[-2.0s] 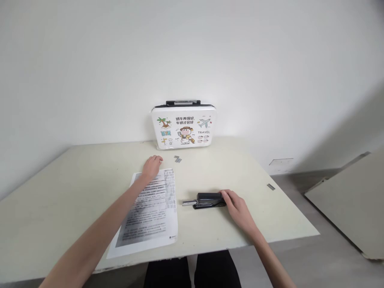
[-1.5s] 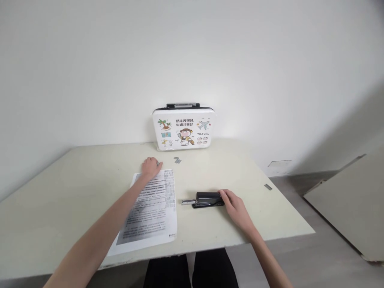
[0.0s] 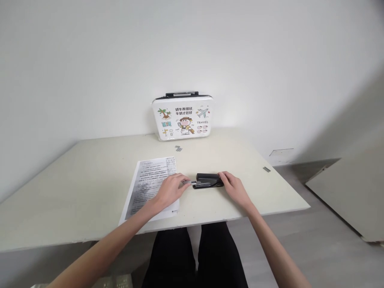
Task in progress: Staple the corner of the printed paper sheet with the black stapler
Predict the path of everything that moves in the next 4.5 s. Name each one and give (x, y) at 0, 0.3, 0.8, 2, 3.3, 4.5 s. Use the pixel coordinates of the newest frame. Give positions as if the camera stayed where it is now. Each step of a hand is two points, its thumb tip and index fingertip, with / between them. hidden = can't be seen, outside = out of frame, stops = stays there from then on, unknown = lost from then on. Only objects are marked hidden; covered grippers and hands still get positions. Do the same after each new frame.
black stapler with orange button: (209, 181) (209, 180) (209, 180) (211, 181) (208, 189) (199, 195)
printed paper sheet: (151, 187) (151, 187) (151, 187) (151, 187) (154, 198) (169, 196)
left hand: (190, 183)/(191, 183) (193, 183)/(193, 183) (175, 189)/(176, 184) (196, 192)/(201, 182) (165, 228)/(177, 212) (199, 204)/(197, 182)
right hand: (221, 173)/(217, 179) (222, 173)/(217, 179) (223, 174)/(217, 178) (214, 183)/(214, 178) (214, 190)/(212, 185) (192, 180)/(189, 182)

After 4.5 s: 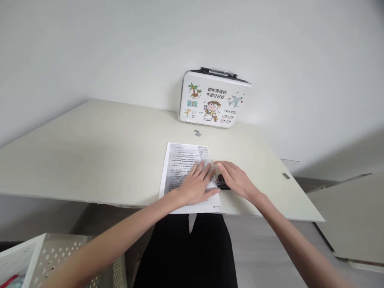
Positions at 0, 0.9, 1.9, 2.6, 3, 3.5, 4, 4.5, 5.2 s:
black stapler with orange button: (223, 182) (221, 182) (216, 183) (229, 181) (236, 180) (254, 170) (269, 176) (221, 159) (202, 154)
printed paper sheet: (188, 176) (190, 176) (190, 176) (181, 177) (181, 175) (215, 181) (259, 167) (256, 172) (256, 172)
left hand: (221, 191)/(219, 168) (223, 191)/(219, 168) (220, 190)/(215, 169) (209, 190)/(210, 169) (170, 182)/(173, 166) (201, 198)/(206, 175) (249, 176)/(253, 163) (187, 141)/(188, 143) (183, 140)/(185, 142)
right hand: (220, 165)/(212, 167) (217, 168)/(210, 168) (213, 171)/(208, 164) (235, 187)/(232, 176) (244, 186)/(242, 179) (264, 179)/(260, 173) (280, 186)/(275, 179) (227, 164)/(227, 158) (218, 150)/(210, 152)

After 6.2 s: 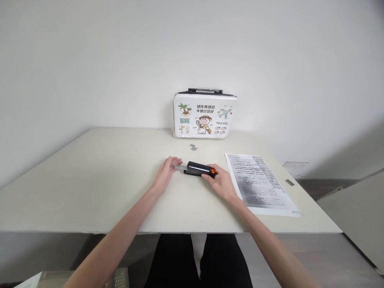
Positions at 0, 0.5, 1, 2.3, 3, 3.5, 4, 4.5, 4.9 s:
black stapler with orange button: (200, 170) (192, 175) (195, 174) (207, 167) (185, 155) (186, 148) stops
small silver strip of staples: hidden hidden (176, 171) (181, 173) (174, 173) (203, 172) (296, 185) (296, 187) (295, 190)
left hand: (172, 156)/(177, 159) (174, 162)/(180, 163) (175, 162)/(180, 164) (189, 171)/(192, 161) (169, 163)/(178, 162) (183, 160)/(194, 165) (184, 159)/(192, 161) (186, 161)/(193, 162) (189, 164)/(194, 164)
right hand: (204, 174)/(204, 169) (204, 181)/(191, 178) (207, 180)/(194, 178) (210, 171)/(211, 166) (185, 157)/(188, 149) (203, 176)/(204, 169) (300, 185)/(301, 184) (307, 188)/(306, 186) (308, 190)/(306, 189)

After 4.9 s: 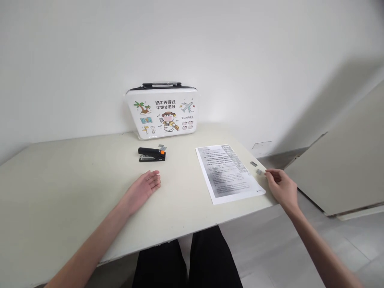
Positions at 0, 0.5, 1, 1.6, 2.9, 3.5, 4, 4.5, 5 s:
black stapler with orange button: (152, 154) (152, 154) (152, 154) (152, 154) (149, 160) (189, 176) (210, 189) stops
printed paper sheet: (227, 172) (227, 172) (222, 175) (203, 191) (139, 220) (136, 210) stops
left hand: (152, 173)/(157, 173) (154, 176)/(159, 177) (153, 178)/(159, 180) (159, 182)/(163, 186) (126, 206)/(128, 193) (123, 202)/(125, 191) (167, 196)/(171, 191) (201, 194)/(197, 190) (202, 194)/(196, 192)
right hand: (267, 173)/(266, 172) (246, 174)/(244, 167) (223, 184)/(218, 170) (205, 200)/(200, 182) (153, 166)/(150, 155) (189, 179)/(186, 170) (220, 180)/(213, 178) (224, 175)/(215, 174) (223, 175)/(215, 172)

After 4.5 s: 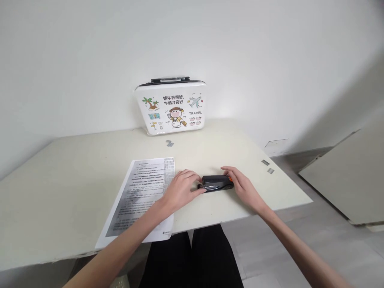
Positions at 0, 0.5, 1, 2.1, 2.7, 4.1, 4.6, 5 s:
black stapler with orange button: (217, 182) (217, 184) (216, 186) (216, 181) (216, 186) (214, 187) (215, 186) (214, 191)
small silver strip of staples: (170, 145) (170, 145) (170, 145) hidden (186, 173) (196, 195) hidden hidden
left hand: (206, 190)/(202, 186) (207, 190)/(201, 188) (191, 193)/(187, 190) (176, 145)/(176, 147) (189, 173)/(190, 173) (195, 197)/(195, 196) (206, 194)/(198, 189) (158, 230)/(166, 206)
right hand: (231, 172)/(221, 170) (230, 172)/(222, 169) (231, 173)/(223, 173) (234, 168)/(226, 170) (236, 171)/(228, 172) (221, 187)/(220, 180) (221, 188)/(220, 180) (221, 192)/(221, 183)

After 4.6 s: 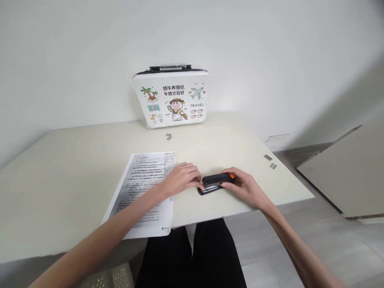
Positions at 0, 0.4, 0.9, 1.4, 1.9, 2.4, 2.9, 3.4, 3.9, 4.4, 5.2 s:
black stapler with orange button: (217, 182) (217, 184) (213, 192) (213, 194) (206, 195) (204, 196) (202, 195) (200, 195) (210, 189) (214, 193) (249, 173)
printed paper sheet: (145, 193) (145, 193) (159, 197) (165, 196) (170, 195) (171, 194) (172, 194) (172, 195) (172, 195) (169, 195) (199, 180)
left hand: (207, 189)/(199, 184) (158, 225)/(166, 201) (168, 235)/(183, 217) (182, 247)/(187, 214) (200, 209)/(200, 180) unknown
right hand: (223, 183)/(221, 175) (223, 187)/(222, 178) (219, 198)/(219, 187) (221, 187)/(217, 182) (193, 174)/(192, 176) (191, 175)/(190, 178) (190, 178)/(189, 179) (191, 178)/(188, 172) (187, 181)/(183, 171) (212, 199)/(211, 188) (249, 178)/(250, 174)

